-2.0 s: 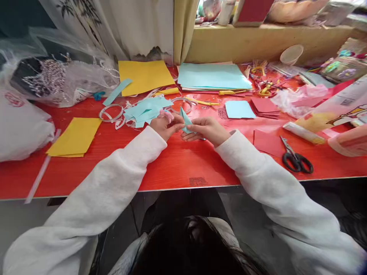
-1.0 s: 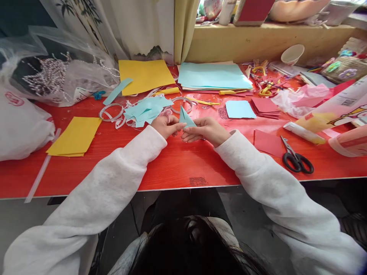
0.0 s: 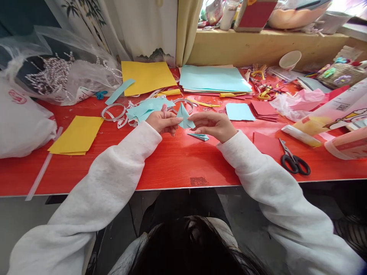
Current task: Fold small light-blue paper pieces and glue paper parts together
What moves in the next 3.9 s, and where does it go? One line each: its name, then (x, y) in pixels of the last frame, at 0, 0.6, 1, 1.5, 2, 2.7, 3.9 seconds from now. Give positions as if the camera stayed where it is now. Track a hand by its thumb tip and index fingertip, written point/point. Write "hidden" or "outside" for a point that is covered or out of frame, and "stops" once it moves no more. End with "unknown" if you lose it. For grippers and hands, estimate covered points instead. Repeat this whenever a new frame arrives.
small light-blue folded paper piece: (185, 118) (185, 120) (184, 122) (186, 123) (185, 125) (184, 135) (189, 125)
left hand: (187, 119)/(177, 125) (188, 123)/(176, 130) (187, 125)/(177, 133) (186, 125)/(178, 130) (188, 124)/(180, 124) (187, 126)/(182, 128) (188, 128)/(191, 121)
right hand: (195, 132)/(189, 120) (189, 125)/(190, 128) (186, 125)/(190, 130) (191, 118)/(191, 115) (187, 125)/(183, 125) (183, 131)/(188, 137) (187, 121)/(190, 128)

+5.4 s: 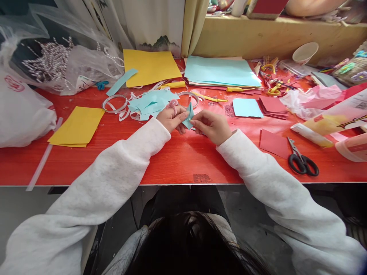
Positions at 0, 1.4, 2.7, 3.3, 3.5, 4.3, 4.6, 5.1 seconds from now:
small light-blue folded paper piece: (189, 117) (187, 117) (189, 119) (189, 119) (187, 118) (186, 120) (188, 122) (186, 132)
left hand: (191, 113)/(189, 119) (185, 119)/(192, 118) (187, 121)/(193, 120) (189, 121)/(194, 121) (191, 122)/(188, 122) (195, 122)/(185, 126) (195, 120)/(187, 123) (194, 129)/(188, 127)
right hand: (190, 122)/(194, 125) (191, 122)/(192, 126) (190, 122)/(190, 126) (191, 122)/(192, 129) (191, 119)/(193, 127) (185, 130)/(186, 133) (188, 129)/(193, 136) (187, 130)/(192, 134)

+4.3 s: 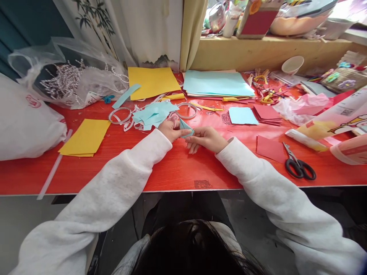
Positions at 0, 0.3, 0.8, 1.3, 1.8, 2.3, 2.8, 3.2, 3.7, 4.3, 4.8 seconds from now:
small light-blue folded paper piece: (186, 129) (187, 131) (186, 141) (186, 132) (190, 129) (191, 128) (192, 130) (192, 133) (190, 133) (189, 134) (190, 137)
left hand: (194, 131)/(185, 134) (194, 129)/(186, 132) (193, 137)/(188, 135) (191, 130)/(187, 131) (188, 127)/(191, 122) (188, 127)/(192, 123) (191, 130)/(189, 126) (190, 132)/(188, 129) (192, 124)/(187, 129) (187, 126)/(183, 133) (193, 129)/(182, 133)
right hand: (185, 138)/(186, 141) (188, 138)/(192, 143) (187, 139)/(191, 142) (188, 135)/(191, 138) (193, 131)/(192, 126) (198, 128)/(195, 125) (197, 129)/(195, 126) (192, 125)/(192, 129) (190, 127)/(195, 131) (187, 130)/(192, 134) (187, 133)/(190, 140)

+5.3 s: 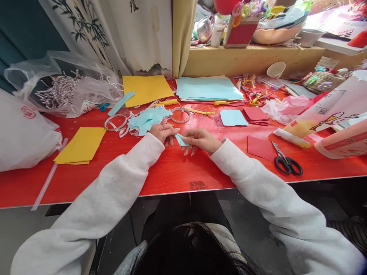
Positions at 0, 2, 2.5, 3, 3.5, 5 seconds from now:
small light-blue folded paper piece: (181, 140) (180, 130) (181, 135) (181, 135) (181, 138) (181, 134)
left hand: (182, 128)/(174, 138) (187, 134)/(183, 123) (185, 134)/(186, 129) (183, 138)/(186, 133) (187, 134)/(187, 134) (178, 132)/(179, 133)
right hand: (180, 138)/(183, 142) (187, 126)/(188, 129) (186, 132)/(185, 134) (188, 138)/(188, 143) (188, 138)/(187, 143) (183, 131)/(186, 140)

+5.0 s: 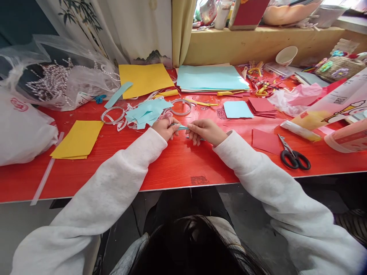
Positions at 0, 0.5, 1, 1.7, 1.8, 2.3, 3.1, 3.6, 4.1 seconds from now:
left hand: (178, 125)/(179, 126) (176, 124)/(178, 128) (188, 120)/(178, 124) (193, 127)/(181, 129) (193, 128)/(179, 130) (193, 128)/(178, 131) (189, 126)/(176, 126) stops
right hand: (183, 124)/(187, 134) (181, 133)/(183, 142) (183, 132)/(184, 139) (182, 136)/(185, 143) (180, 138)/(184, 145) (177, 137)/(184, 145) (180, 137)/(183, 144) (180, 132)/(181, 137) (182, 130)/(184, 136)

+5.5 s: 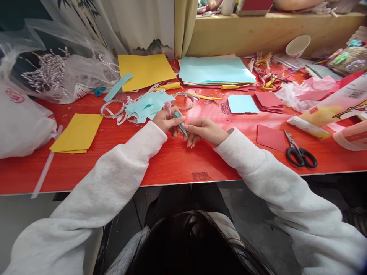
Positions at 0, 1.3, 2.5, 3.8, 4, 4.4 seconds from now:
small light-blue folded paper piece: (181, 123) (184, 124) (183, 124) (188, 122) (189, 119) (189, 123)
left hand: (189, 119)/(180, 120) (182, 118)/(186, 116) (184, 119)/(182, 120) (193, 124)/(186, 128) (195, 124)/(185, 129) (195, 131)/(183, 137)
right hand: (181, 127)/(185, 136) (184, 127)/(187, 133) (181, 130)/(185, 136) (193, 111)/(194, 120) (196, 105)/(193, 117) (191, 111)/(193, 120)

